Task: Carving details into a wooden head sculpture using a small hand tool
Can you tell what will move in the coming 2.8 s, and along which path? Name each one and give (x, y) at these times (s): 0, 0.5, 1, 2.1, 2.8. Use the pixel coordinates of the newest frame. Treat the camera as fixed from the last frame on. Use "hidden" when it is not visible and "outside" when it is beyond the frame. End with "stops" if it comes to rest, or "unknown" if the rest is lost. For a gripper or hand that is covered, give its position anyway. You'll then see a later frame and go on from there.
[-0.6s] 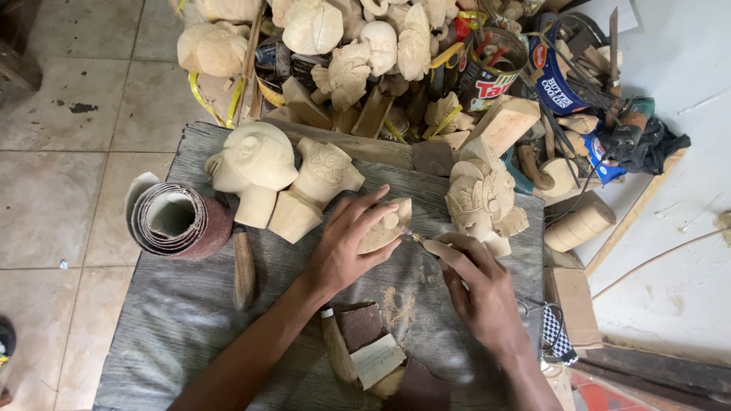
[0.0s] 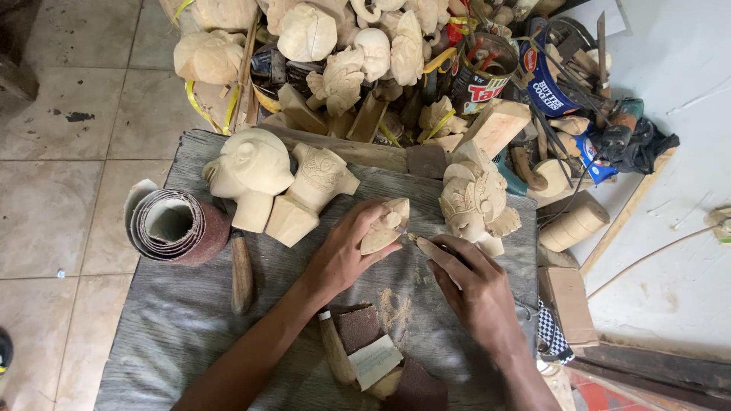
small wooden-handled carving tool: (432, 249) (428, 253) (424, 258) (432, 249) (422, 261)

